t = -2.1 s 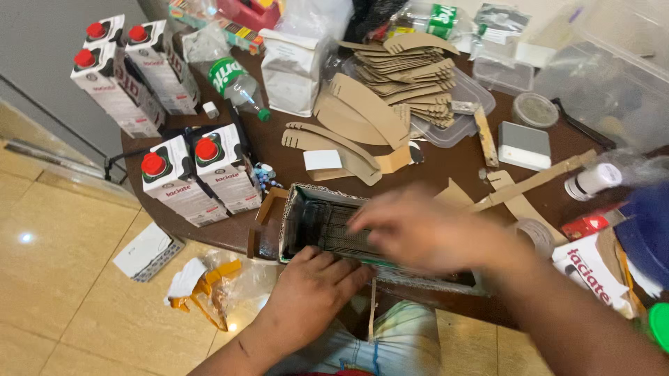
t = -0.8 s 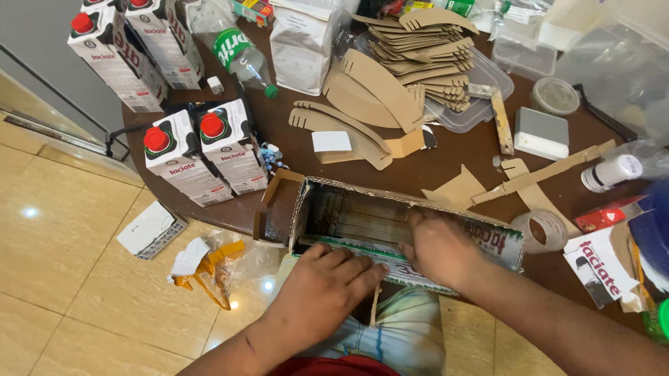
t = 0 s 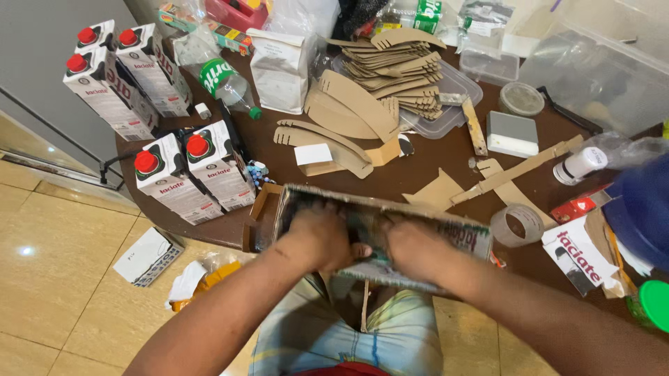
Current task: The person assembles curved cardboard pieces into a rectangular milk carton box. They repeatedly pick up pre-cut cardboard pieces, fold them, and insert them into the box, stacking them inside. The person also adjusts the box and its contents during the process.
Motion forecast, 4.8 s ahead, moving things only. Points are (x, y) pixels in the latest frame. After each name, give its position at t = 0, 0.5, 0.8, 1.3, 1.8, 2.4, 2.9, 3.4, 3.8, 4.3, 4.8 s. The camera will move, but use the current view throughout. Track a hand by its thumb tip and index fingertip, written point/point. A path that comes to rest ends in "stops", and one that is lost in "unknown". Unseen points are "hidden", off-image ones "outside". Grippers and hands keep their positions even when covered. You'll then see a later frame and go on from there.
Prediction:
open milk carton box: (382, 240) (389, 261) (387, 256) (383, 248) (396, 206) (374, 208) stops
bunch of curved cardboard sleeves: (327, 142) (327, 142) (321, 141) (325, 140) (368, 136) (412, 170) (421, 167) (426, 166) (434, 161) (463, 121) (484, 114)
bunch of curved cardboard sleeves: (362, 101) (362, 101) (362, 101) (362, 101) (362, 101) (362, 101) (369, 124) (380, 104) (396, 75) (381, 31) (487, 19)
left hand: (370, 249)/(338, 213) (364, 263)/(346, 236) (363, 262)/(342, 243) (360, 250)/(340, 235) (357, 196)/(345, 204) (340, 118)/(356, 102) (334, 130)/(340, 115) (349, 111)/(336, 99) (362, 90)/(354, 69) (366, 47)/(376, 37) (452, 75)/(462, 57)
right hand: (395, 245)/(385, 228) (383, 128)/(381, 114) (340, 167)/(341, 150) (338, 168)/(341, 149) (388, 152)/(386, 135) (437, 194)/(431, 179) (442, 192)/(438, 176) (447, 195)/(445, 177) (454, 188)/(452, 170) (473, 128)/(443, 128) (497, 123)/(458, 121)

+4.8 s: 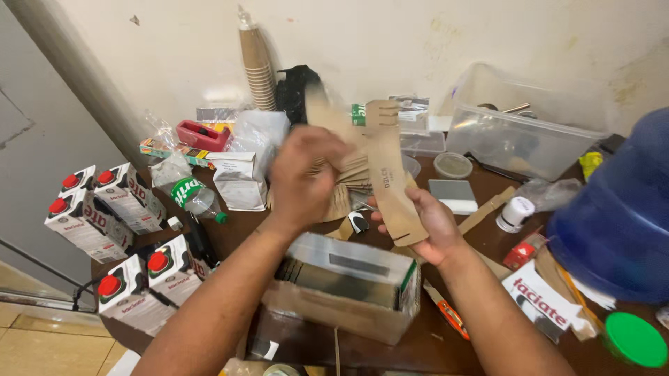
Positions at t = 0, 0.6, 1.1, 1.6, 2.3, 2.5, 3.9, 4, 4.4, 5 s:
bunch of curved cardboard sleeves: (390, 183) (394, 275) (353, 341) outside outside outside outside outside (388, 366) (470, 330)
bunch of curved cardboard sleeves: (332, 207) (332, 207) (332, 207) (332, 207) (332, 207) (332, 207) (332, 207) (332, 207) (332, 207) (313, 202)
left hand: (344, 162)/(344, 150) (351, 287)/(385, 271) (319, 257)/(299, 203) (339, 315)/(340, 279) (356, 345)/(362, 314) (358, 344)/(359, 325) (346, 325)/(354, 310) (346, 323)/(355, 311) (314, 252)/(316, 242) (297, 218)/(302, 198)
right hand: (409, 186)/(380, 189) (402, 299)/(375, 267) outside/(354, 367) (339, 352)/(331, 337) (359, 351)/(354, 278) (353, 355)/(348, 279) (344, 361)/(332, 291) (345, 361)/(330, 291) (379, 375)/(358, 344) (457, 346)/(431, 316)

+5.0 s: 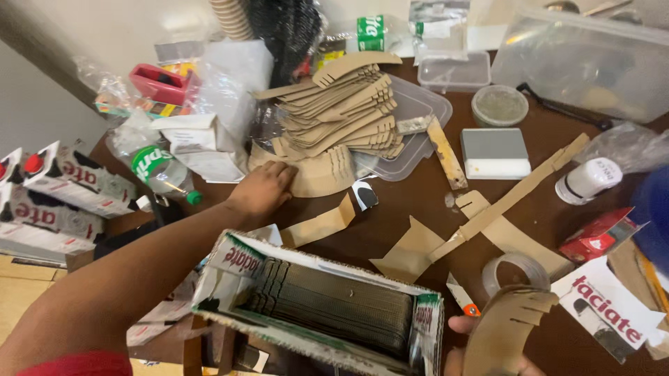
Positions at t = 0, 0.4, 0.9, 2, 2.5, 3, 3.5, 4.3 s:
bunch of curved cardboard sleeves: (502, 339) (493, 338) outside outside outside outside outside (465, 317)
bunch of curved cardboard sleeves: (308, 172) (303, 177) (303, 141) outside outside outside outside outside
left hand: (287, 197)/(292, 171) (283, 197)/(286, 180) (262, 199)/(255, 179) outside/(206, 360) outside/(237, 324) outside/(257, 310) outside/(271, 317) outside/(243, 353)
right hand: (484, 363)/(452, 315) (481, 359)/(448, 311) outside/(483, 320) outside/(321, 331) outside/(288, 344) outside/(285, 357) outside/(298, 359) (451, 297)/(453, 259)

